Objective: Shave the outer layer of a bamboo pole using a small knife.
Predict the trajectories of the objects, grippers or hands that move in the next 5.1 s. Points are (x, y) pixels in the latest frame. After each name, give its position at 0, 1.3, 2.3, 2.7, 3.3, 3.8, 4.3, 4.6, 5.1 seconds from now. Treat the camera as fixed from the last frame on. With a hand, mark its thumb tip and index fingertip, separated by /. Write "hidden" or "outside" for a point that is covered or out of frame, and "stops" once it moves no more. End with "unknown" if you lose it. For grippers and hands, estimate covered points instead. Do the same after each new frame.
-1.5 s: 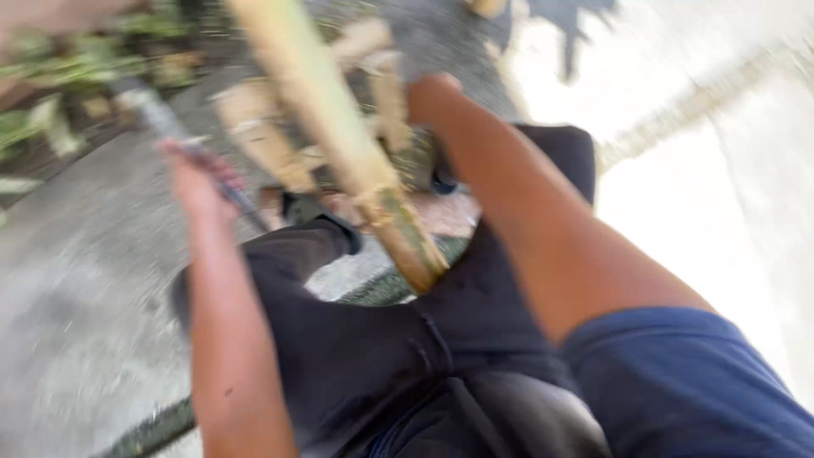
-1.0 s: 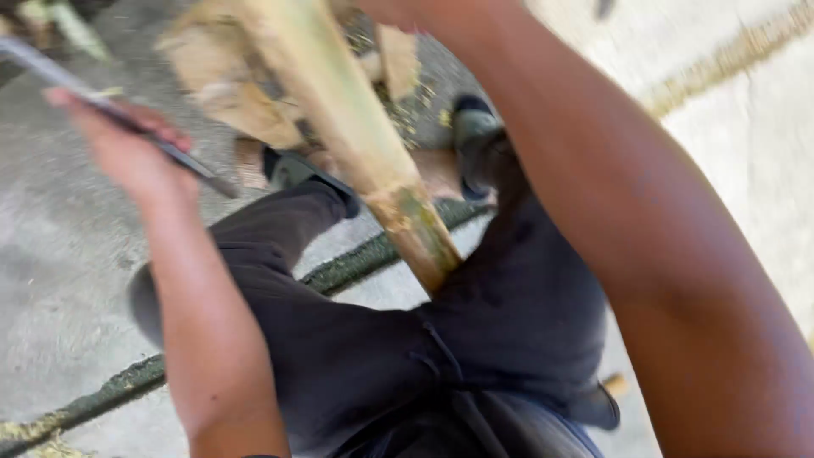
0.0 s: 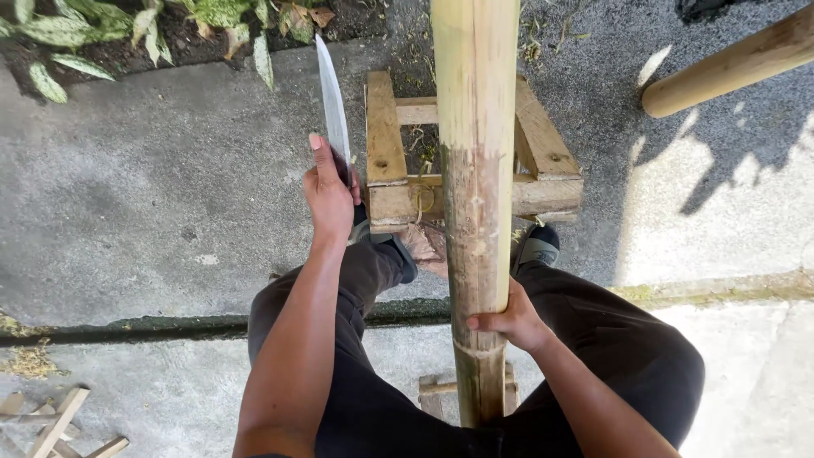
small knife with dark handle: (338, 134) (474, 61) (472, 50) (469, 65) (465, 93) (461, 114) (460, 158) (456, 190) (454, 249)
partly shaved bamboo pole: (478, 178) (509, 231) stops
left hand: (312, 142)/(348, 186) (509, 6)/(459, 64) outside/(449, 51) (489, 12)/(448, 62) (480, 49)/(440, 97) (474, 67)/(437, 111) (468, 119)/(435, 158) (463, 154)/(433, 186) (457, 219)/(431, 244)
right hand: (470, 323)/(470, 274) (526, 1)/(540, 44) outside/(528, 29) (526, 7)/(529, 46) (523, 41)/(524, 77) (515, 60)/(520, 95) (510, 114)/(517, 145) (502, 151)/(511, 175) (491, 219)/(503, 237)

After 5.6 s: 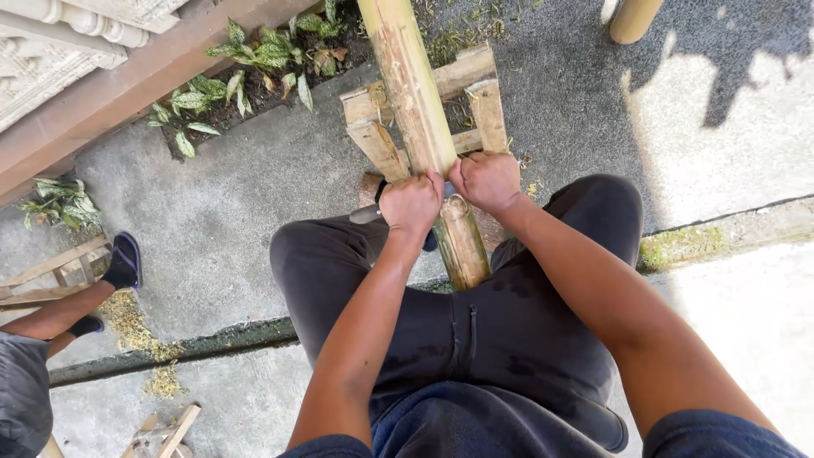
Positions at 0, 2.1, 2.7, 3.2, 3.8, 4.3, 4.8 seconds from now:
small knife with dark handle: (435, 193) (396, 23) (398, 36) (397, 42) (406, 67) (417, 134) (427, 204)
left hand: (431, 169)/(424, 193) outside/(384, 24) (395, 1)/(384, 42) (394, 5)/(382, 46) (403, 34)/(394, 73) (412, 105)/(403, 134) (427, 177)/(416, 203)
right hand: (452, 163)/(468, 178) outside/(427, 9) outside/(430, 15) outside/(427, 22) (427, 28)/(443, 52) (435, 97)/(452, 117) (446, 173)/(463, 190)

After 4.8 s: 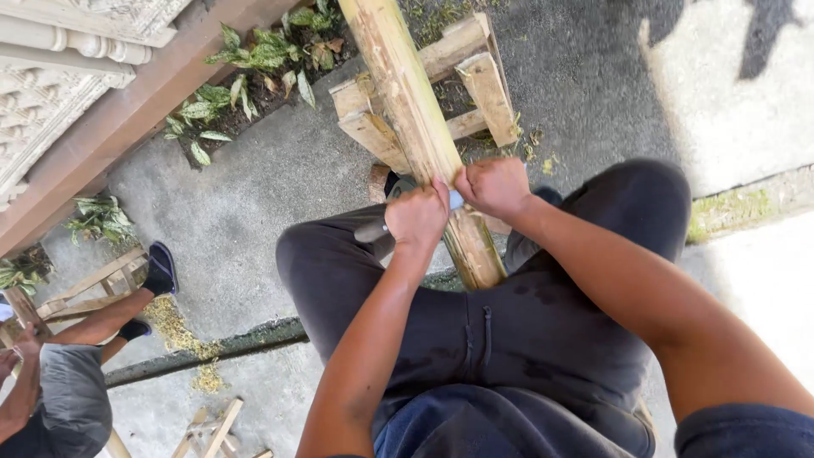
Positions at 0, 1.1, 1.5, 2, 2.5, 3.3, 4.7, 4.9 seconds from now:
small knife with dark handle: (440, 204) (391, 6) (394, 34) (397, 56) (410, 101) (407, 83) (421, 114) (423, 139)
left hand: (437, 176)/(428, 203) outside/(377, 11) outside/(382, 42) (394, 21)/(388, 65) (407, 69)/(400, 110) (403, 46)/(393, 91) (420, 80)/(412, 118) (422, 115)/(416, 145)
right hand: (457, 170)/(477, 185) outside outside/(427, 11) (412, 8)/(432, 30) (427, 58)/(446, 79) (421, 37)/(445, 59) (431, 63)/(449, 88) (435, 99)/(454, 120)

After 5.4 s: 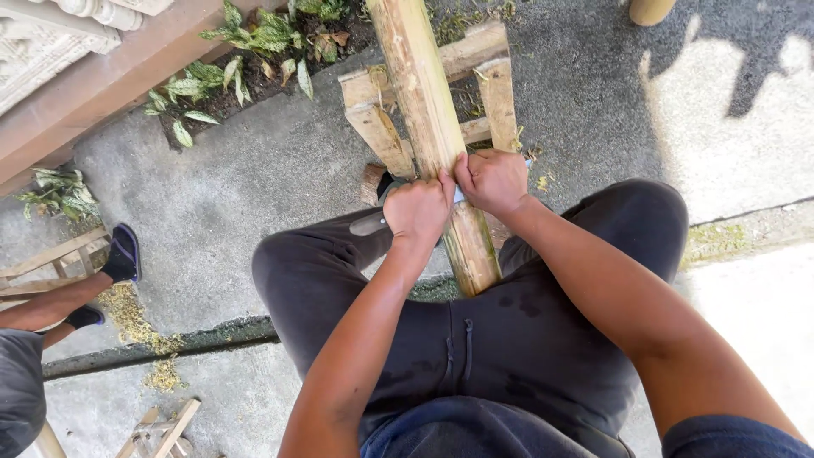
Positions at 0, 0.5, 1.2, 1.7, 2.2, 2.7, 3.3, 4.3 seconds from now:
small knife with dark handle: (440, 200) (417, 64) (422, 109) (424, 154) (426, 185) (411, 103) (409, 140) (407, 122)
left hand: (443, 172)/(433, 198) (423, 22)/(407, 64) (426, 77)/(414, 119) (426, 125)/(416, 153) (428, 157)/(416, 193) (414, 66)/(404, 99) (408, 109)/(400, 142) (410, 91)/(398, 122)
right hand: (456, 156)/(472, 176) (436, 12)/(453, 42) (441, 62)/(456, 88) (441, 114)/(456, 136) (442, 147)/(457, 169) (430, 51)/(445, 79) (426, 97)/(441, 121) (429, 76)/(439, 100)

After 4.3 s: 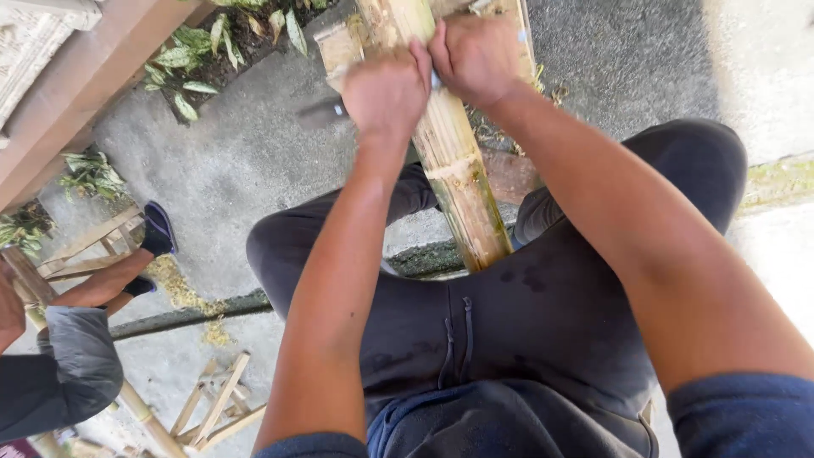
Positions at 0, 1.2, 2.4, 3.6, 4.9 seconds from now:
small knife with dark handle: (415, 81) (447, 90) (442, 93) (461, 149) (469, 128)
left hand: (416, 44)/(404, 82) (446, 51)/(435, 85) (445, 53)/(436, 88) (477, 116)/(461, 142) (482, 97)/(466, 126)
right hand: (436, 24)/(449, 52) (470, 37)/(483, 58) (465, 41)/(484, 63) (491, 102)/(506, 124) (493, 84)/(514, 110)

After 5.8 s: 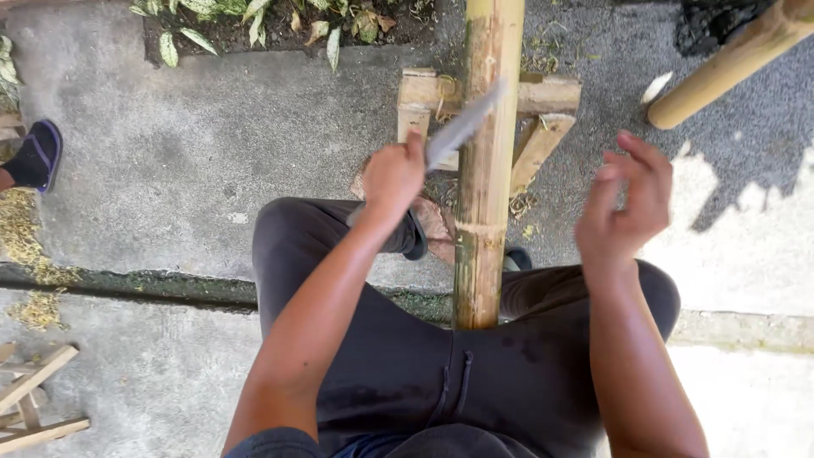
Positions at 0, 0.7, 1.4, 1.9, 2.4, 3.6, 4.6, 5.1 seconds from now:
small knife with dark handle: (435, 148) (425, 63) (427, 50) (425, 44) outside outside outside (462, 8)
partly shaved bamboo pole: (487, 153) (492, 98) (483, 84) (468, 66) stops
left hand: (420, 136)/(414, 169) (401, 57)/(413, 107) (407, 61)/(417, 109) (417, 30)/(401, 63) outside outside outside outside/(452, 6)
right hand: (595, 171)/(596, 162) (450, 155)/(499, 146) (446, 165)/(495, 152) (515, 94)/(544, 80) outside outside outside outside/(505, 9)

